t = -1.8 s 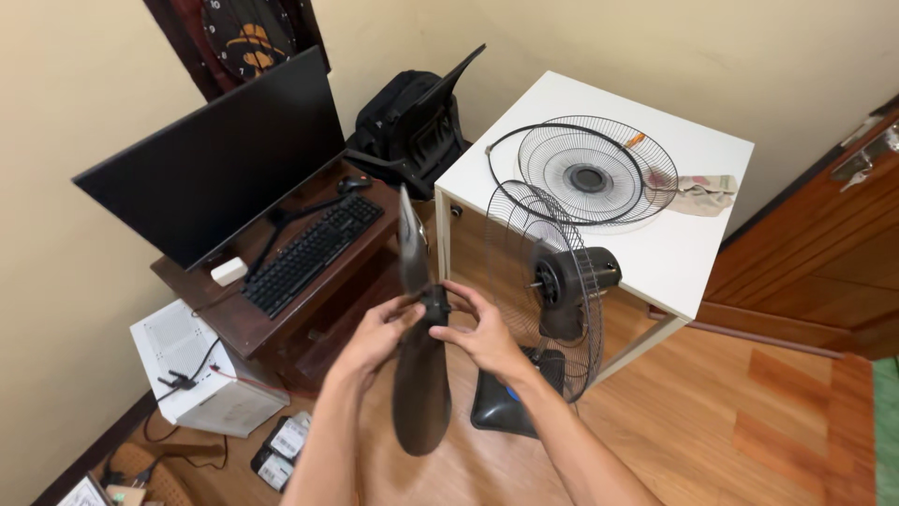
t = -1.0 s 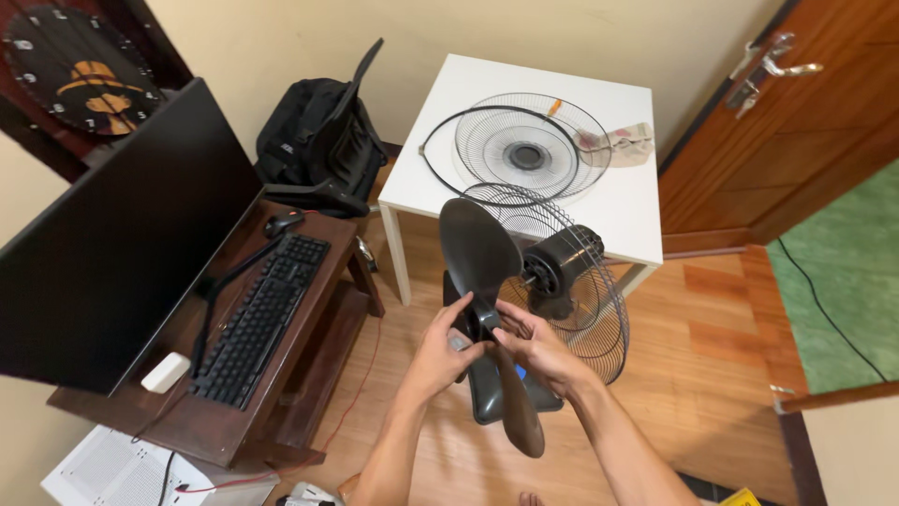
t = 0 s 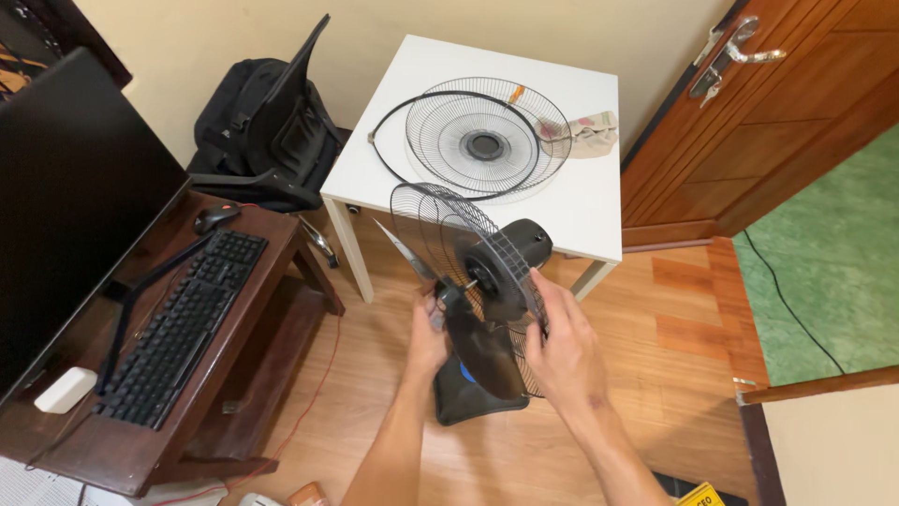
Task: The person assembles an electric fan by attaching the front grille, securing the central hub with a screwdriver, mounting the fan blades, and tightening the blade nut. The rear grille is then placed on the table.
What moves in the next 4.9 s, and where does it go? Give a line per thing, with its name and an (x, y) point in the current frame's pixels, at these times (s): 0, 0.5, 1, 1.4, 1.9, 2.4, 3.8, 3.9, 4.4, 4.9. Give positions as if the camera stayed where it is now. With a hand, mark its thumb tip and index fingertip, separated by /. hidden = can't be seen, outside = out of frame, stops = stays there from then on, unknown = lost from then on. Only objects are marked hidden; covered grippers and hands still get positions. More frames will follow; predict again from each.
black three-blade fan propeller: (449, 295) (444, 292) (447, 293) (446, 298) (448, 296) (460, 282) stops
grey round blade nut: (437, 320) (434, 315) (435, 319) (433, 321) (435, 322) (446, 307) hidden hidden (446, 317) (449, 348)
left hand: (448, 308)/(438, 280) (444, 312)/(430, 276) (447, 316)/(436, 280) (441, 317)/(430, 285) (448, 316)/(432, 282) (468, 301)/(445, 272) (457, 285)/(441, 277) (458, 286)/(442, 278) (453, 307)/(447, 288) (424, 274)/(408, 238)
right hand: (537, 321)/(538, 271) (547, 307)/(549, 253) (550, 305)/(549, 254) (552, 302)/(554, 252) (552, 304)/(554, 254) (552, 306)/(552, 255) (487, 341)/(490, 322) (499, 333)/(506, 313) (479, 322)/(481, 322) (460, 345)/(461, 338)

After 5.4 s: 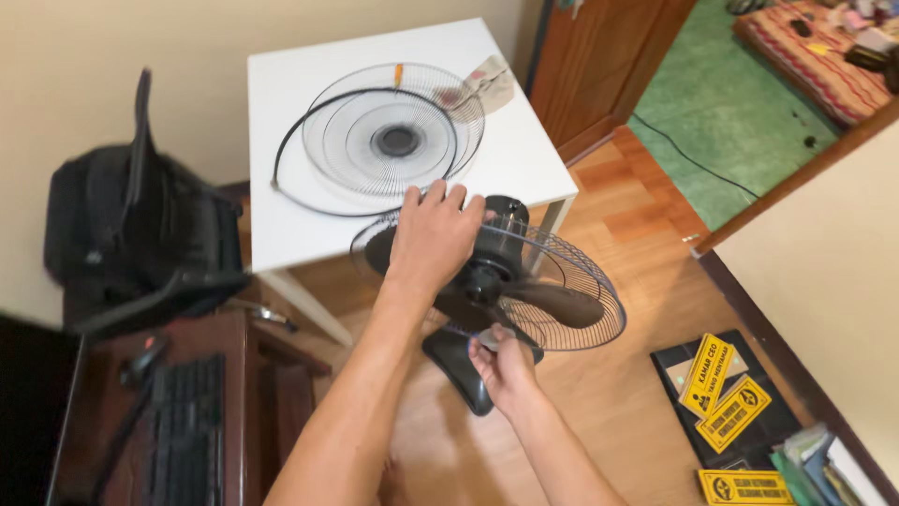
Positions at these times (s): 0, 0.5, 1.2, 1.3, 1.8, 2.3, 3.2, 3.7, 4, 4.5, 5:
black three-blade fan propeller: (483, 282) (483, 282) (483, 282) (483, 282) (483, 282) (496, 270) (494, 277) stops
grey round blade nut: (489, 340) (501, 341) (523, 333) (513, 326) (505, 299) (495, 294) (488, 292) stops
black stand fan with rear wire grille: (499, 239) (507, 228) (509, 214) (511, 210) (487, 202) stops
left hand: (488, 215)/(471, 212) (497, 201)/(482, 202) (501, 197)/(493, 195) (512, 193)/(488, 197) (519, 233)/(508, 182) (481, 250)/(476, 231) (444, 262)/(403, 241) (437, 241)/(423, 236) (440, 240)/(424, 237) (443, 240)/(427, 232) (442, 241)/(431, 232)
right hand: (498, 325)/(490, 329) (516, 335)/(509, 326) (550, 324)/(534, 318) (542, 319)/(519, 310) (518, 295)/(521, 304) (507, 300)/(493, 297) (498, 296)/(494, 298) (506, 309)/(503, 304) (495, 300)/(493, 299) (519, 316)/(519, 310) (501, 310)/(502, 304)

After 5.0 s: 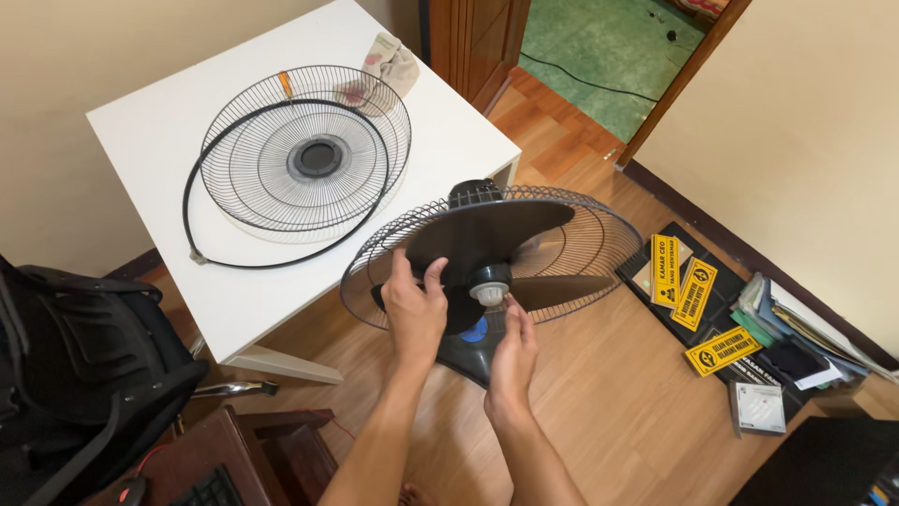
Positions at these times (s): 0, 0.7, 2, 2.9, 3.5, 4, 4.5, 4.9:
left hand: (441, 257)/(423, 251) (440, 257)/(422, 252) (433, 257)/(421, 243) (432, 258)/(414, 232) (423, 265)/(412, 237) (422, 269)/(410, 238) (421, 270)/(411, 240) (420, 267)/(411, 248)
right hand: (517, 306)/(511, 298) (513, 290)/(496, 293) (495, 289)/(485, 295) (498, 289)/(471, 295) (494, 286)/(470, 295) (489, 290)/(476, 298) (480, 292)/(475, 300) (472, 293)/(493, 303)

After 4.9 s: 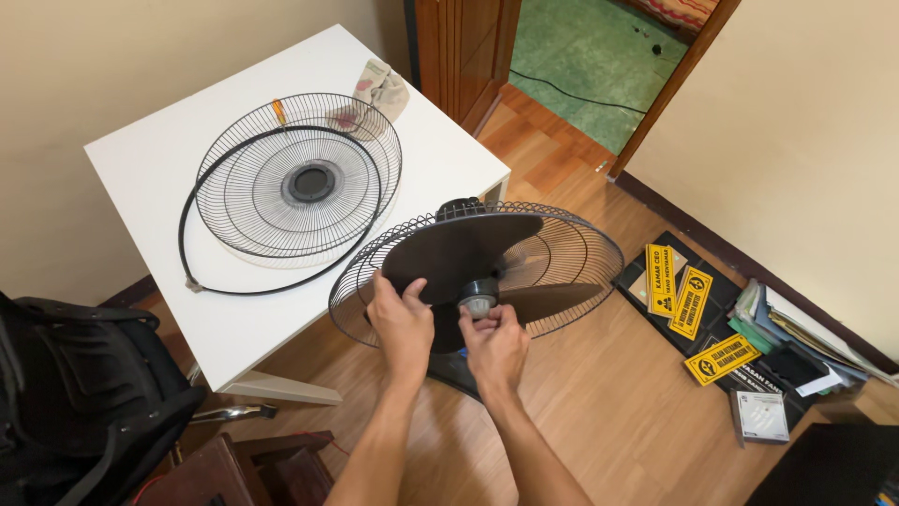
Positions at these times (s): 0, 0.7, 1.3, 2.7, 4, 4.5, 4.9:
grey round blade nut: (478, 305) (473, 299) (470, 320) (456, 314) (459, 315) (455, 313) (461, 305)
black stand fan with rear wire grille: (464, 215) (464, 215) (475, 241) (485, 241) (489, 240) (510, 255) (510, 255)
left hand: (409, 287)/(399, 269) (415, 282)/(385, 283) (482, 315)/(468, 322) (438, 308)/(475, 331) (438, 313)/(476, 330) (446, 312)/(454, 324) (471, 309)/(462, 316)
right hand: (462, 310)/(483, 320) (467, 293)/(491, 289) (508, 266)/(531, 239) (515, 250)/(525, 237) (518, 275)/(524, 240) (520, 270)/(537, 220) (548, 307)/(543, 277)

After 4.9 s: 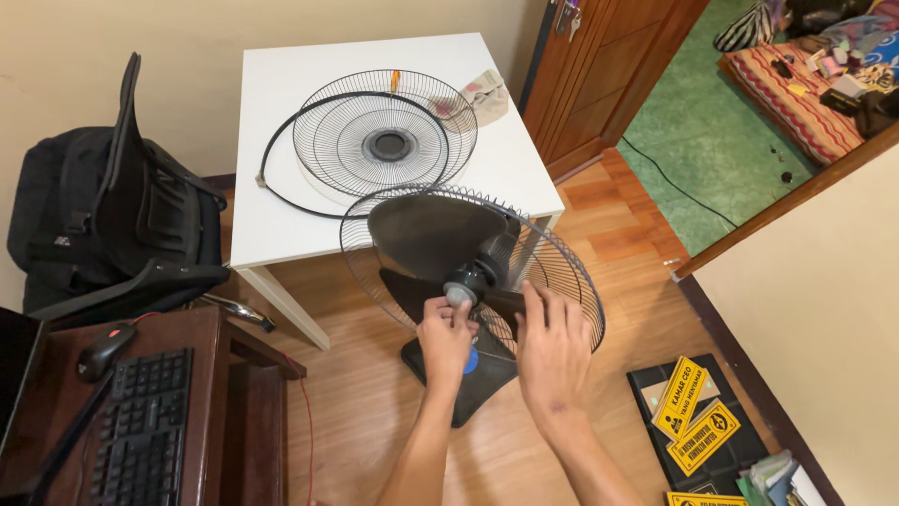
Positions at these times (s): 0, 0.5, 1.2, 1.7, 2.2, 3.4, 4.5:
left hand: (466, 302)/(457, 306) (467, 302)/(449, 310) (471, 306)/(442, 298) (442, 296)/(457, 321) (477, 309)/(448, 301) (456, 296)/(450, 308) (450, 295)/(462, 311)

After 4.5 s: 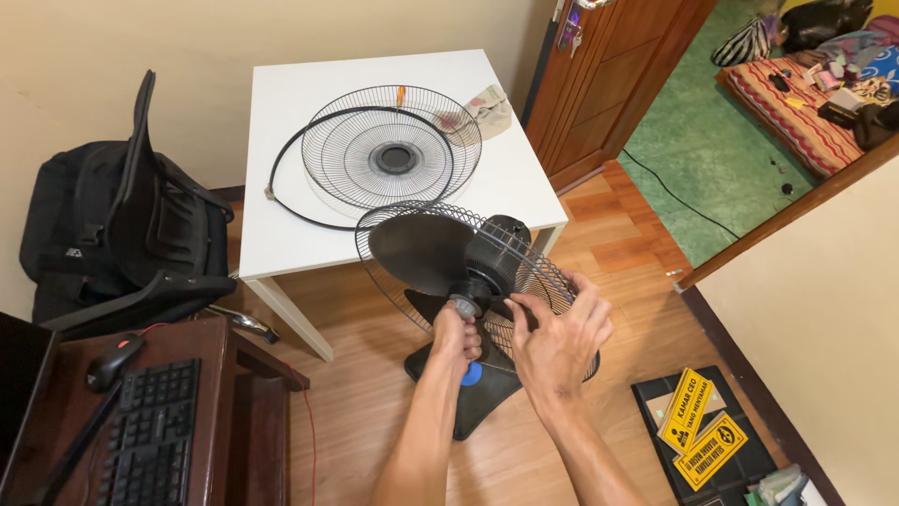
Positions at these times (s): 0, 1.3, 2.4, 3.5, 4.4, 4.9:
black three-blade fan propeller: (469, 297) (477, 315) (468, 314) (556, 328) (591, 350) hidden
grey round blade nut: (462, 306) (470, 330) (457, 325) (553, 339) (589, 361) hidden
black stand fan with rear wire grille: (496, 250) (496, 250) (488, 264) (555, 274) (582, 289) (582, 289)
left hand: (453, 304)/(465, 319) (426, 292)/(403, 291) (484, 326)/(452, 311) (538, 315)/(531, 321) (423, 316)/(420, 307) (319, 268)/(321, 261)
right hand: (512, 309)/(518, 299) (525, 327)/(539, 321) (510, 310)/(498, 294) (574, 291)/(560, 280) (465, 253)/(463, 247) (355, 235)/(355, 234)

